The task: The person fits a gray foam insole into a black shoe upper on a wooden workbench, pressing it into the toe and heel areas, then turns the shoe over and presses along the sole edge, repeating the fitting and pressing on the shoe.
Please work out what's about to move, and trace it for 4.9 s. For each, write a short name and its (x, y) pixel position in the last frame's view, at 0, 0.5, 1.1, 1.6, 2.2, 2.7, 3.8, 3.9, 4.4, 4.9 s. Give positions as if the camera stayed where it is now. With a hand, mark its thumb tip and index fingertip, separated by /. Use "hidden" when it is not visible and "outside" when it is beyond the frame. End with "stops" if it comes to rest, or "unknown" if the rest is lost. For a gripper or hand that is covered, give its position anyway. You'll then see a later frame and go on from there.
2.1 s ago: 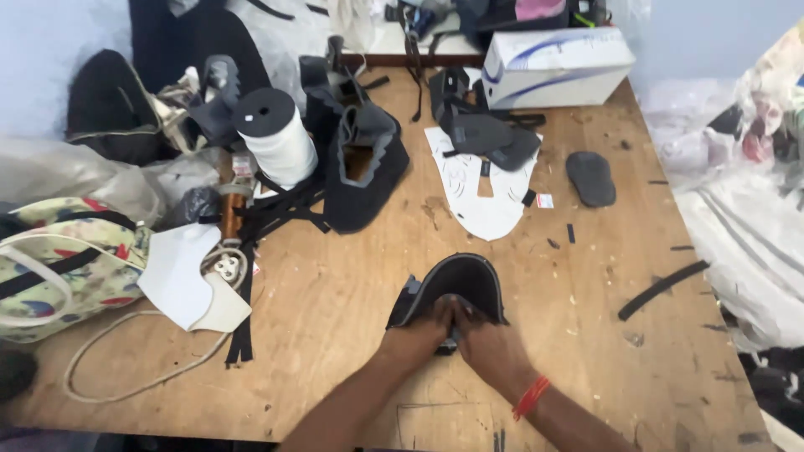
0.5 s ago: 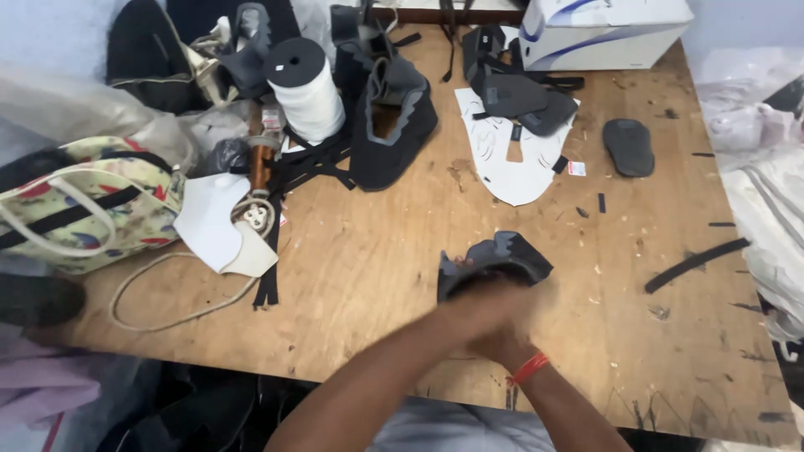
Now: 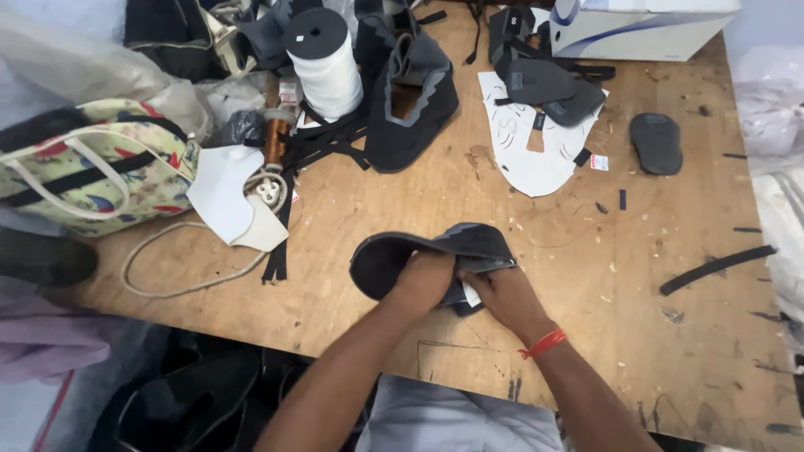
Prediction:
black shoe upper with gray trim: (436, 259) (430, 272) (441, 271) (462, 266) (456, 266) (450, 268) (459, 271) (458, 271) (444, 273) (461, 244)
left hand: (449, 265)/(448, 254) (440, 290)/(452, 259) (455, 280)/(467, 262) (477, 268)/(482, 253) (472, 271)/(477, 261) (456, 277)/(462, 260) (456, 297)/(455, 262) (450, 314)/(464, 286) (460, 323)/(468, 300) (465, 279)/(446, 242)
right hand: (467, 274)/(463, 255) (468, 291)/(456, 269) (474, 287)/(464, 263) (501, 282)/(495, 268) (488, 291)/(484, 277) (490, 297)/(484, 283) (480, 281)/(473, 259) (473, 283)/(466, 260) (479, 300)/(472, 281) (492, 293)/(491, 288)

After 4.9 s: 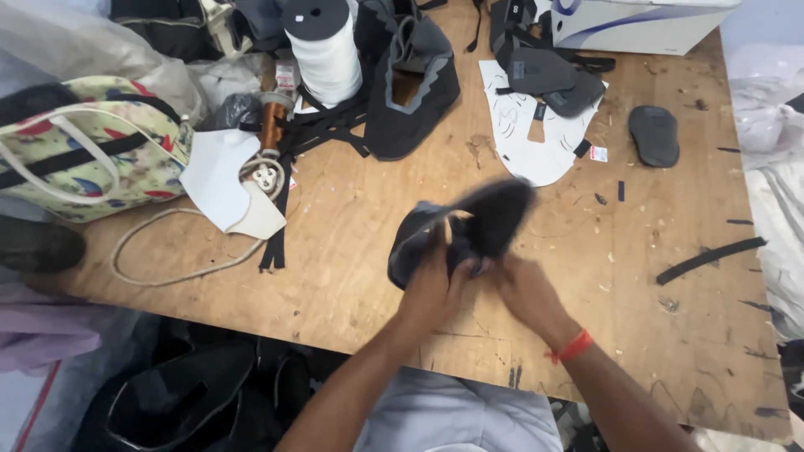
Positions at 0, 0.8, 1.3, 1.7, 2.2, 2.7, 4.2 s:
black shoe upper with gray trim: (457, 230) (487, 251) (491, 249) (493, 246) (494, 241) (492, 247) (493, 260)
left hand: (462, 264)/(442, 228) (455, 269)/(460, 238) (454, 260)/(460, 235) (454, 267)/(462, 237) (456, 264)/(457, 243) (459, 271)/(454, 236) (484, 321)/(467, 267)
right hand: (489, 278)/(487, 273) (481, 262)/(470, 242) (458, 260)/(470, 234) (486, 254)/(487, 235) (483, 242)/(480, 226) (490, 257)/(480, 237) (485, 308)/(474, 290)

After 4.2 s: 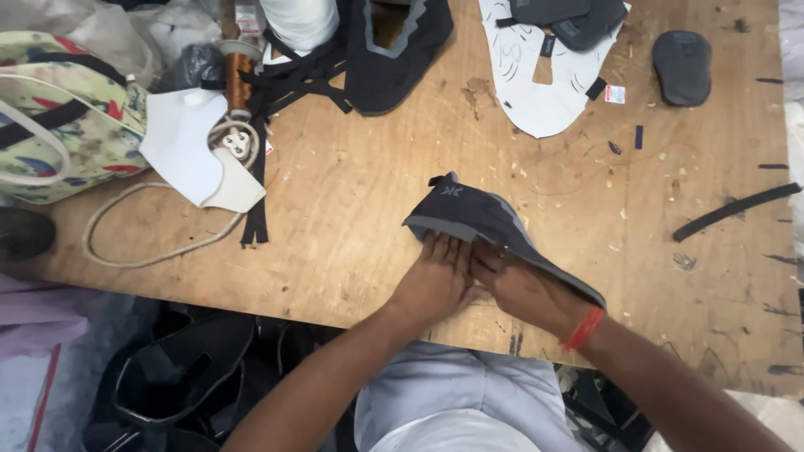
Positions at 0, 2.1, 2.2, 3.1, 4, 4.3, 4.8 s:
black shoe upper with gray trim: (396, 48) (456, 37) (496, 140) (553, 349) (516, 325) (472, 215) (461, 193)
left hand: (482, 296)/(464, 238) (471, 79)/(447, 68) (512, 165)/(486, 147) (482, 283)/(481, 185) (514, 206)/(538, 200) (478, 290)/(486, 280) (467, 237)/(467, 201)

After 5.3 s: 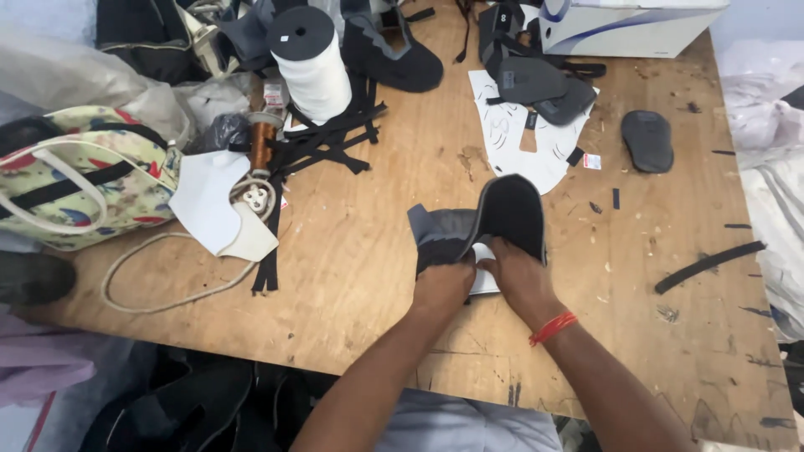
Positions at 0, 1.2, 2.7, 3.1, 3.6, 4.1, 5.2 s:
black shoe upper with gray trim: (484, 234) (490, 220) (473, 239) (475, 263) (467, 261) (444, 242) (490, 276)
left hand: (463, 275)/(465, 265) (482, 281)/(475, 257) (468, 258)/(471, 255) (451, 301)/(457, 290) (467, 306)/(464, 263) (439, 279)/(450, 264) (458, 333)/(459, 329)
right hand: (481, 264)/(490, 245) (476, 244)/(477, 238) (496, 302)/(490, 278) (484, 298)/(488, 262) (488, 301)/(472, 270) (481, 290)/(468, 276) (514, 283)/(502, 268)

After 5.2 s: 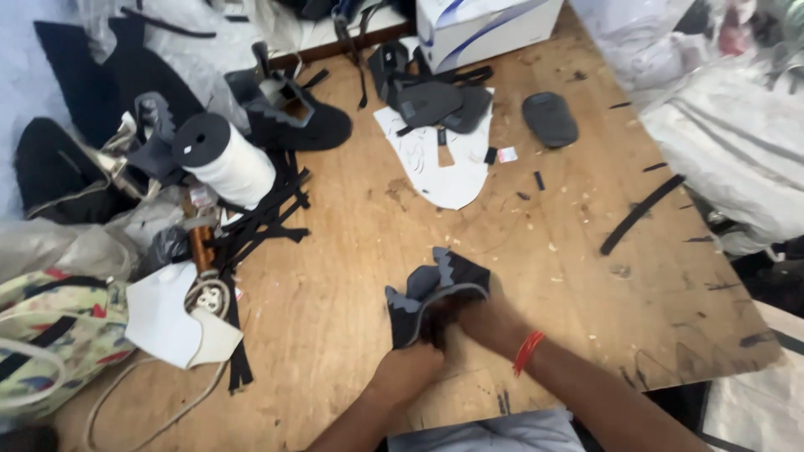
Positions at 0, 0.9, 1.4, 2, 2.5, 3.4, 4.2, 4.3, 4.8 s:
black shoe upper with gray trim: (436, 296) (411, 282) (369, 313) (388, 307) (391, 307) (396, 282) (402, 266) (401, 275) (393, 303)
left hand: (427, 359)/(429, 354) (425, 303)/(425, 285) (388, 307)/(383, 290) (411, 305)/(409, 276) (407, 307)/(409, 279) (426, 270)/(423, 260) (496, 268)/(503, 256) (520, 257)/(526, 243) (442, 274)/(446, 259)
right hand: (453, 298)/(440, 287) (414, 328)/(415, 319) (409, 327)/(409, 316) (426, 314)/(419, 309) (427, 320)/(422, 313) (430, 314)/(428, 304) (421, 316)/(422, 304) (419, 322)/(420, 303) (418, 361)/(417, 302)

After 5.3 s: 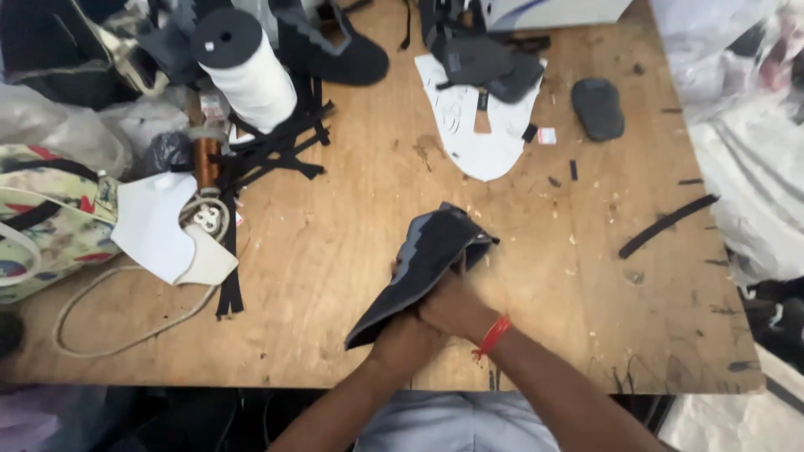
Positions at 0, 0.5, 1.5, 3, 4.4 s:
black shoe upper with gray trim: (422, 270) (389, 292) (457, 272) stops
left hand: (434, 334)/(433, 315) (445, 323)/(444, 290) (426, 300)/(422, 281) (425, 311)/(427, 284) (462, 372)/(453, 306)
right hand: (422, 301)/(402, 274) (424, 266)/(404, 243) (457, 289)/(443, 279) (452, 271)/(446, 259) (464, 295)/(455, 272)

